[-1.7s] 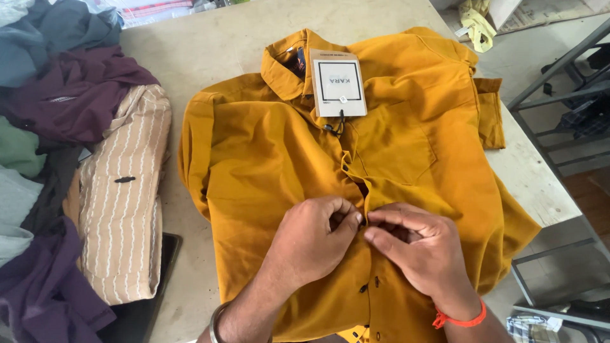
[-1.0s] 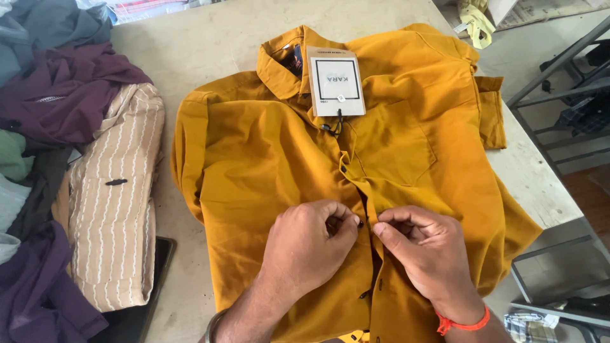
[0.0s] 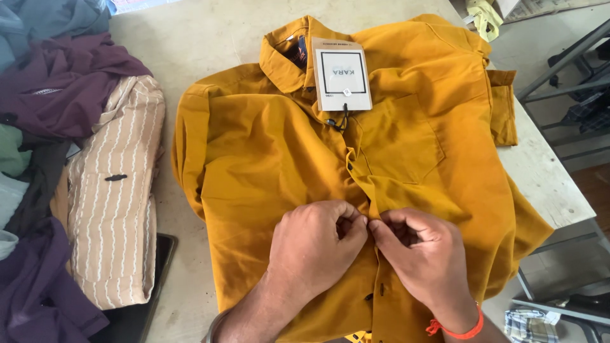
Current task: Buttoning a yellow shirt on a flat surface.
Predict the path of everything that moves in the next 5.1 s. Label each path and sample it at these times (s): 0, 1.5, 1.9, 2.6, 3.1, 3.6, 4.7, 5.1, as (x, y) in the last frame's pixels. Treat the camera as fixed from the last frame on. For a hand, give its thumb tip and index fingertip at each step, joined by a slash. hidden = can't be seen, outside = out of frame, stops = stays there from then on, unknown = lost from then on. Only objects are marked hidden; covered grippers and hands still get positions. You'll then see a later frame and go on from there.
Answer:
left hand: (361, 222)/(353, 226) (360, 218)/(353, 221) (363, 218)/(356, 222) (362, 217)/(353, 222) (356, 216)/(352, 222) (364, 228)/(360, 235) (362, 233)/(362, 222) (376, 236)/(367, 224)
right hand: (378, 225)/(382, 222) (380, 221)/(382, 228) (386, 224)/(380, 222) (385, 230)/(378, 221) (376, 234)/(374, 220) (372, 236)/(378, 219) (378, 234)/(383, 215) (385, 233)/(384, 205)

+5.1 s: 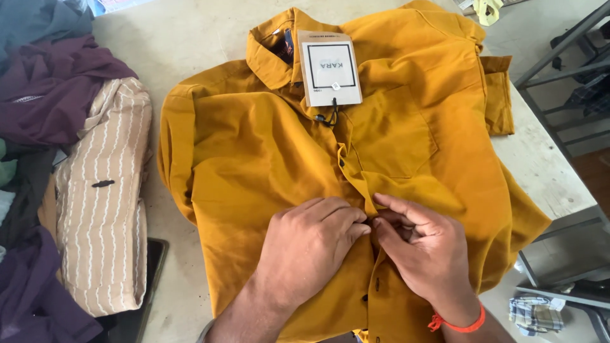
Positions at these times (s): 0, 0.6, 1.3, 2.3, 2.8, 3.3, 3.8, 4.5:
left hand: (365, 231)/(356, 220) (368, 239)/(362, 220) (353, 232)/(349, 227) (354, 234)/(357, 223) (354, 232)/(354, 227) (357, 236)/(361, 209) (356, 244)/(363, 223) (349, 228)/(349, 214)
right hand: (377, 226)/(375, 199) (376, 229)/(372, 204) (374, 231)/(375, 209) (371, 233)/(371, 215) (375, 230)/(375, 205) (371, 242)/(371, 203) (369, 245)/(389, 181) (362, 236)/(373, 202)

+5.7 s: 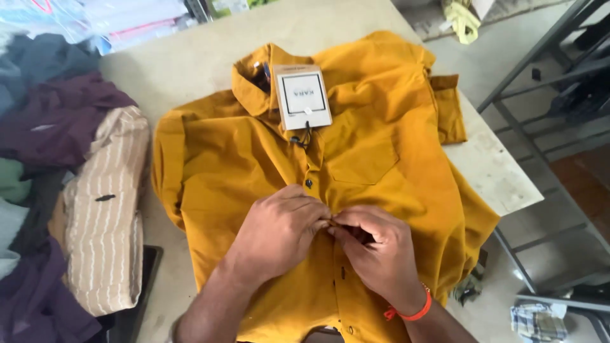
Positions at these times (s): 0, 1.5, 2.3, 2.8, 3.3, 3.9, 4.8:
mustard yellow button-up shirt: (321, 197) (326, 194) (326, 194) (325, 194) (325, 199) (325, 207) (319, 184)
left hand: (318, 223)/(321, 212) (324, 221)/(335, 213) (317, 218)/(333, 208) (322, 220)/(338, 208) (322, 228)/(331, 220) (303, 196)/(305, 192) (257, 135)/(224, 104)
right hand: (335, 229)/(336, 217) (337, 224)/(339, 221) (339, 220)/(342, 213) (342, 218)/(347, 210) (336, 229)/(340, 228) (336, 230)/(344, 228) (339, 132)/(353, 88)

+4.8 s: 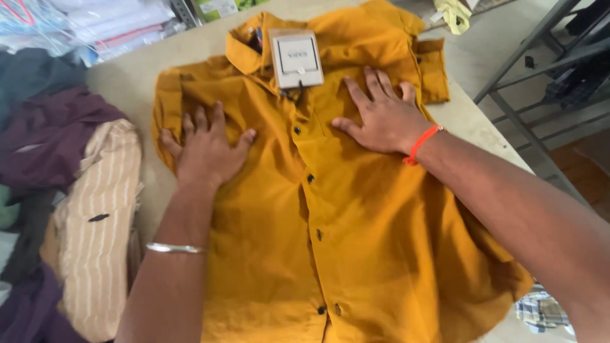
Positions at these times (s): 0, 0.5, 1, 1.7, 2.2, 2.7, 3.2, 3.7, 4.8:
mustard yellow button-up shirt: (319, 179) (314, 157) (305, 155) (300, 164) (300, 164) (301, 167) (309, 170) (313, 162) (311, 160)
left hand: (251, 131)/(216, 100) (240, 105)/(206, 78) (242, 112)/(219, 84) outside/(280, 320) (282, 319)/(280, 301) (257, 277)/(255, 260) (309, 342)/(299, 317) (296, 214)/(295, 209) (302, 200)/(300, 193)
right hand: (337, 124)/(350, 78) (325, 94)/(334, 49) (346, 89)/(358, 92) (392, 342)/(374, 328) outside/(384, 335) (444, 339)/(444, 330) outside (308, 207)/(320, 200) (324, 199)/(323, 191)

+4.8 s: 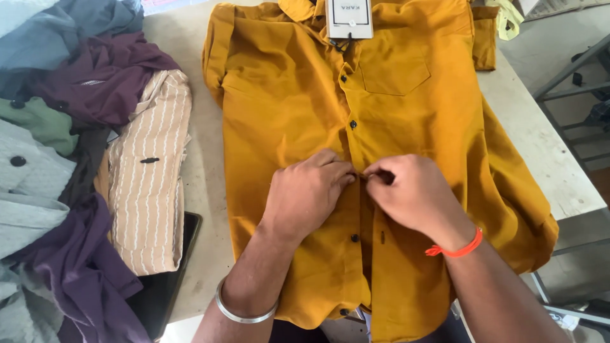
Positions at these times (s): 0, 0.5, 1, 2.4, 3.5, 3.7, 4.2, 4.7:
left hand: (351, 179)/(348, 172) (358, 177)/(355, 169) (359, 173)/(354, 168) (358, 173)/(352, 167) (352, 174)/(355, 165) (349, 173)/(351, 168) (346, 177)/(348, 167) (358, 263)/(353, 241)
right hand: (373, 182)/(370, 174) (381, 170)/(375, 172) (375, 168)/(371, 169) (367, 179)/(368, 166) (365, 174)/(372, 169) (364, 175)/(371, 172) (375, 272)/(391, 245) (374, 256)/(385, 242)

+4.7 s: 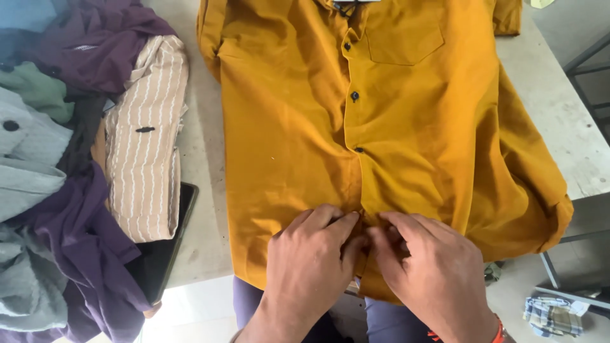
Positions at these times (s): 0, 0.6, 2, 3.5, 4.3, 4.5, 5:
left hand: (360, 237)/(355, 215) (363, 235)/(361, 220) (358, 248)/(347, 218) (365, 235)/(368, 222) (367, 234)/(369, 224) (367, 242)/(369, 227) (366, 238)/(359, 226)
right hand: (376, 231)/(388, 218) (382, 229)/(386, 220) (378, 235)/(381, 230) (386, 232)/(386, 223) (388, 236)/(388, 226) (389, 238)/(388, 226) (382, 247)/(383, 228)

